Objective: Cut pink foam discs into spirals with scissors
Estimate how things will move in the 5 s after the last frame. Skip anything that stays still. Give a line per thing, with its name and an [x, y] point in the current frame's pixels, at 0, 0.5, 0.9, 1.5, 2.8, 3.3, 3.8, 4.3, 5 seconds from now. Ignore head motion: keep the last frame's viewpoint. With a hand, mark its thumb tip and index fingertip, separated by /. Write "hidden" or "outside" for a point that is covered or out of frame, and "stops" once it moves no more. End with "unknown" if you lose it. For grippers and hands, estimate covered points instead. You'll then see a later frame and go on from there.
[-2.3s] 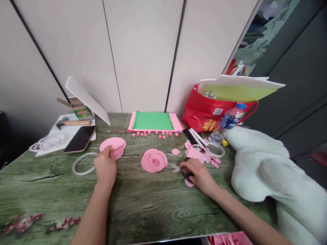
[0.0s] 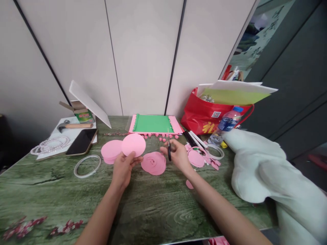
black-handled scissors: [169, 149] [164, 152] [163, 160] [167, 159] [160, 168] stops
pink foam disc: [133, 146] [132, 146] [147, 148] [149, 150] [145, 150] [145, 150] [146, 151] [147, 150] [147, 147]
pink foam spiral: [154, 163] [148, 158] hidden hidden hidden hidden hidden hidden hidden
left hand: [137, 152]/[135, 149] [137, 152]/[134, 149] [149, 156]/[148, 155] [152, 159]/[153, 167] [152, 160]/[150, 171] [152, 160]/[150, 171] [152, 161]/[149, 173] [153, 161]/[149, 173] [151, 158]/[149, 170]
right hand: [161, 151]/[164, 147] [157, 149]/[160, 151] [153, 162]/[156, 156] [156, 162]/[159, 156] [152, 174]/[153, 170] [152, 175]/[154, 171] [152, 174]/[153, 168] [153, 172]/[154, 167] [151, 173]/[154, 170]

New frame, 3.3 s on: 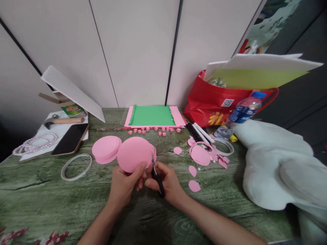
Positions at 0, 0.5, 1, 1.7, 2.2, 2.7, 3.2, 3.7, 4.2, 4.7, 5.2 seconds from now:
right hand: [145, 186]/[149, 177] [145, 186]/[148, 173] [146, 182]/[150, 172] [145, 182]/[150, 176] [147, 182]/[150, 169] [147, 181]/[151, 171] [144, 184]/[149, 176] [146, 182]/[150, 169] [145, 183]/[151, 171] [144, 185]/[149, 175] [144, 185]/[150, 171]

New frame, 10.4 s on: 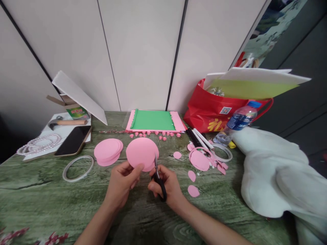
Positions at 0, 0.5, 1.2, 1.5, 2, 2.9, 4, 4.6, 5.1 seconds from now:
left hand: [144, 164]/[140, 173] [147, 167]/[142, 178] [147, 167]/[145, 174] [146, 166]/[143, 173] [147, 166]/[142, 176] [147, 166]/[143, 174] [149, 170]/[145, 180] [148, 169]/[143, 178] [145, 164]/[143, 175]
right hand: [146, 185]/[152, 177] [143, 190]/[149, 180] [144, 188]/[150, 174] [146, 186]/[151, 176] [144, 188]/[150, 179] [145, 185]/[151, 175] [144, 189]/[151, 167] [145, 187]/[151, 171] [144, 188]/[149, 174]

